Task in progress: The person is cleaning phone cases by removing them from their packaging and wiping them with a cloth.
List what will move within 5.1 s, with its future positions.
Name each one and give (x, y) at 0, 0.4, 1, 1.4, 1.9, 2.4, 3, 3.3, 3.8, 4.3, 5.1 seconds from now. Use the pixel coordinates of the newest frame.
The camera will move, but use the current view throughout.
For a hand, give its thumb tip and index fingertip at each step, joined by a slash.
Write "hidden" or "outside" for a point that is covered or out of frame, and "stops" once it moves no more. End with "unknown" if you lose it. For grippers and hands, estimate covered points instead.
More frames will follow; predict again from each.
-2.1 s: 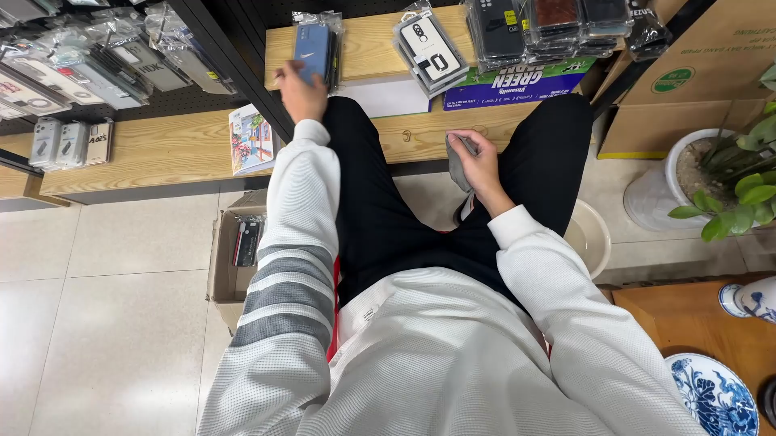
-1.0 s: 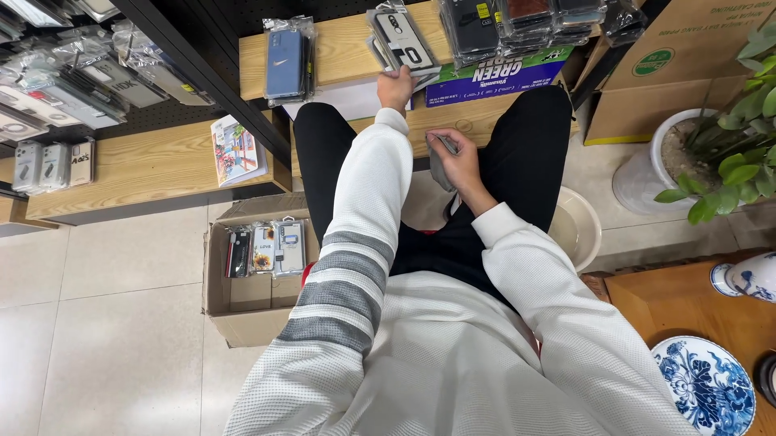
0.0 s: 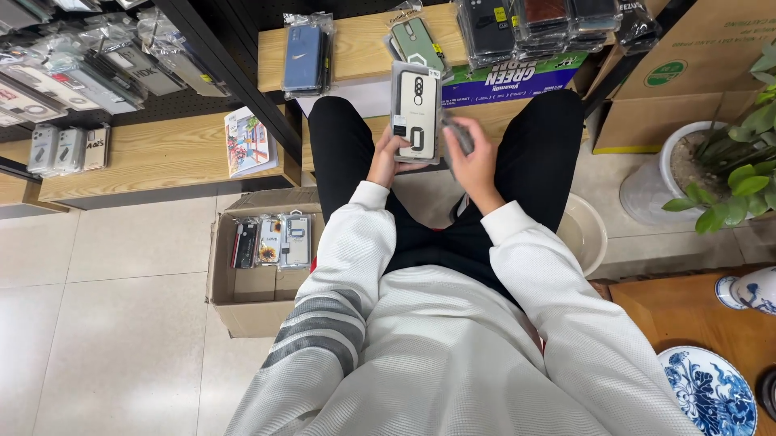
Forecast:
packaged white phone case: (416, 113) (432, 125) (402, 115) (427, 139) (401, 118) (439, 139) (442, 143) (444, 148) (444, 145) (424, 134) (441, 161)
gray folded cloth: (457, 140) (456, 138) (422, 155) (464, 125) (427, 155) (474, 127) (455, 139) (470, 127) (458, 138) (426, 159) (454, 138)
left hand: (410, 143)/(402, 116) (417, 156)/(416, 121) (401, 147)/(385, 114) (416, 164)/(416, 126) (400, 146)/(393, 118) (424, 166)/(430, 129) (426, 172)/(430, 133) (433, 180)/(441, 140) (428, 169)/(438, 137) (410, 127)/(413, 131) (444, 159)/(440, 141)
right hand: (445, 128)/(449, 119) (449, 136)/(445, 122) (422, 157)/(412, 148) (457, 121)/(456, 107) (424, 159)/(414, 148) (469, 124)/(466, 109) (447, 138)/(438, 123) (463, 127)/(460, 111) (452, 134)/(446, 118) (421, 165)/(410, 152) (448, 137)/(441, 123)

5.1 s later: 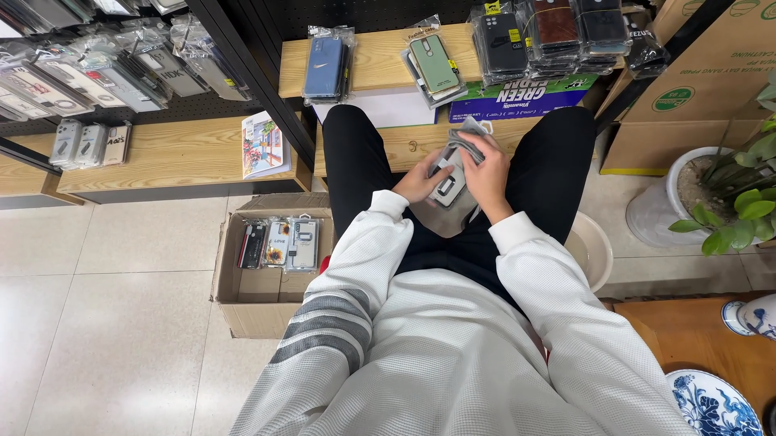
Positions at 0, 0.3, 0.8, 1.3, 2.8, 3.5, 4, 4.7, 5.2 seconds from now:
packaged white phone case: (456, 167) (456, 158) (415, 125) (445, 145) (445, 143) (417, 123) (405, 115) stops
gray folded cloth: (468, 148) (484, 143) (442, 166) (485, 141) (483, 141) (447, 161) (436, 166) (433, 170) (444, 163)
left hand: (457, 167)/(454, 150) (455, 161)/(453, 144) (412, 132)/(402, 117) (434, 142)/(430, 131) (434, 141)/(431, 131) (415, 125)/(404, 124) (401, 126)/(391, 113) (406, 132)/(395, 117) (399, 125)/(418, 128)
right hand: (462, 146)/(456, 132) (480, 139)/(479, 124) (436, 170)/(428, 157) (472, 136)/(476, 120) (469, 135)/(473, 119) (440, 164)/(434, 151) (438, 167)/(423, 155) (434, 171)/(420, 162) (440, 167)/(434, 153)

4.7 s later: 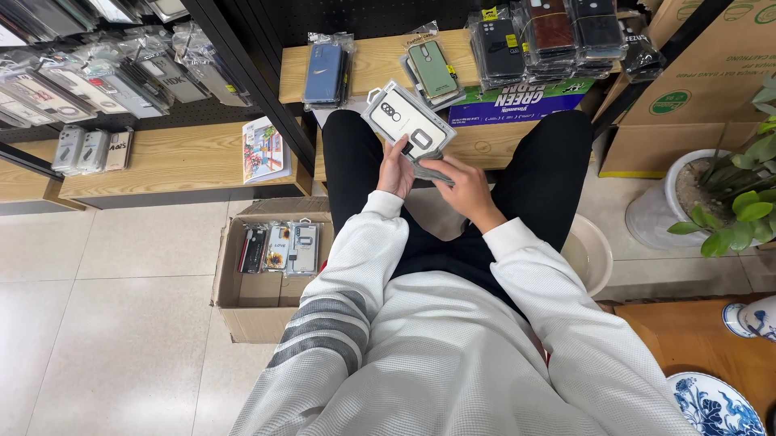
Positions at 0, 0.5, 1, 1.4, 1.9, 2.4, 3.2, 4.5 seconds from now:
packaged white phone case: (407, 122) (409, 122) (448, 145) (441, 139) (455, 146) (440, 133) (421, 128) (456, 157)
gray folded cloth: (433, 172) (443, 166) (469, 152) (460, 153) (488, 142) (458, 158) (447, 171) (491, 139)
left hand: (405, 135)/(394, 120) (398, 129)/(418, 131) (441, 151)/(452, 163) (447, 151)/(442, 142) (457, 163)/(455, 143) (432, 141)/(437, 125) (414, 133)/(415, 118) (442, 150)/(463, 169)
right hand: (433, 173)/(420, 165) (439, 169)/(433, 156) (463, 149)/(461, 136) (455, 153)/(449, 139) (482, 137)/(482, 119) (447, 156)/(442, 142) (435, 173)/(429, 159) (484, 137)/(485, 120)

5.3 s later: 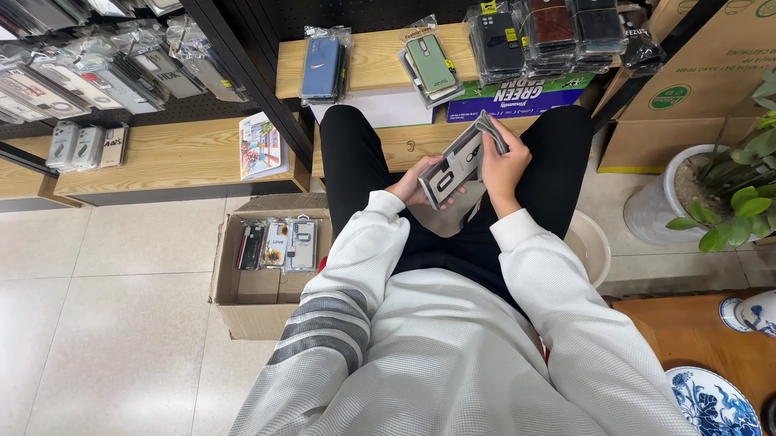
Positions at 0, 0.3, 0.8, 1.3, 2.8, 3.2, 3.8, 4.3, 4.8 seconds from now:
packaged white phone case: (455, 161) (442, 144) (445, 144) (439, 134) (454, 142) (425, 124) (457, 143) (450, 132) (456, 136)
gray folded cloth: (493, 136) (458, 153) (473, 149) (465, 149) (495, 135) (442, 167) (486, 136) (452, 155) (454, 155)
left hand: (444, 154)/(458, 179) (430, 142)/(447, 162) (433, 141)/(450, 158) (419, 135)/(445, 148) (447, 157)/(437, 132) (421, 139)/(414, 130) (449, 159)/(445, 139) (435, 141)/(433, 129) (433, 142)/(437, 134)
right hand: (486, 132)/(487, 115) (446, 157)/(442, 137) (463, 142)/(462, 125) (452, 147)/(451, 130) (490, 136)/(492, 117) (439, 172)/(429, 158) (481, 138)/(479, 119) (450, 159)/(439, 142) (450, 158)/(440, 142)

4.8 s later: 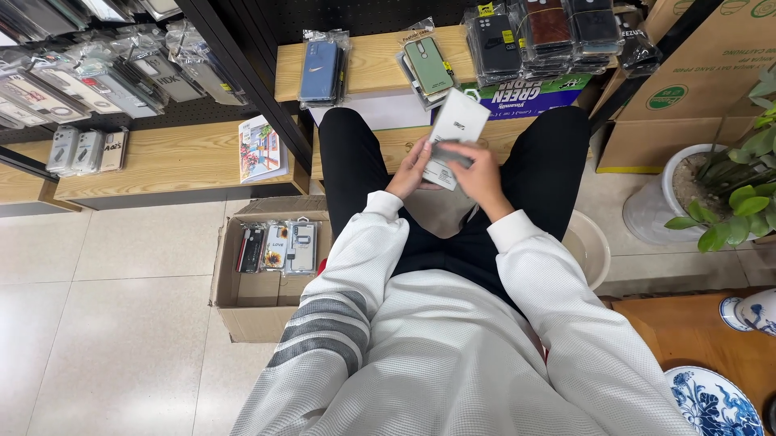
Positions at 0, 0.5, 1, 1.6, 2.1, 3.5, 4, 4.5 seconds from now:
packaged white phone case: (453, 137) (460, 167) (444, 140) (450, 142) (454, 151) (452, 134) (450, 136) (453, 151)
gray folded cloth: (452, 156) (487, 134) (434, 176) (457, 155) (493, 134) (467, 147) (452, 155) (483, 137)
left hand: (432, 143)/(435, 135) (440, 147)/(449, 154) (409, 128)/(432, 137) (447, 167)/(440, 140) (445, 172)/(453, 147) (448, 163)/(435, 134) (445, 165)/(438, 136) (448, 171)/(451, 145)
right hand: (448, 160)/(438, 143) (483, 137)/(482, 119) (427, 178)/(417, 164) (447, 155)/(443, 139) (488, 132)/(490, 115) (455, 149)/(451, 130) (444, 157)/(439, 139) (476, 134)/(476, 117)

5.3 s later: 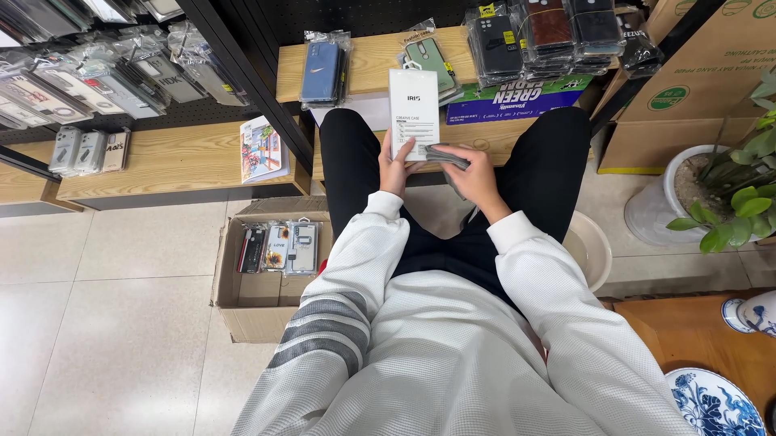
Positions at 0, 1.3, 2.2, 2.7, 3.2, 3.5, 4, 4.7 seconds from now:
packaged white phone case: (415, 115) (455, 132) (459, 151) (455, 131) (319, 48) (312, 59) (315, 67) (315, 67)
gray folded cloth: (447, 160) (485, 148) (486, 138) (485, 136) (478, 145) stops
left hand: (416, 136)/(395, 123) (455, 164)/(449, 143) (460, 177)/(458, 148) (452, 166)/(447, 134) (338, 71)/(314, 44) (340, 81)/(314, 69) (388, 69)/(376, 57) (422, 98)/(415, 105)
right hand: (438, 160)/(432, 146) (474, 134)/(481, 128) (478, 134)/(478, 116) (476, 126)/(495, 100) (468, 136)/(479, 127) (468, 137)/(478, 126) stops

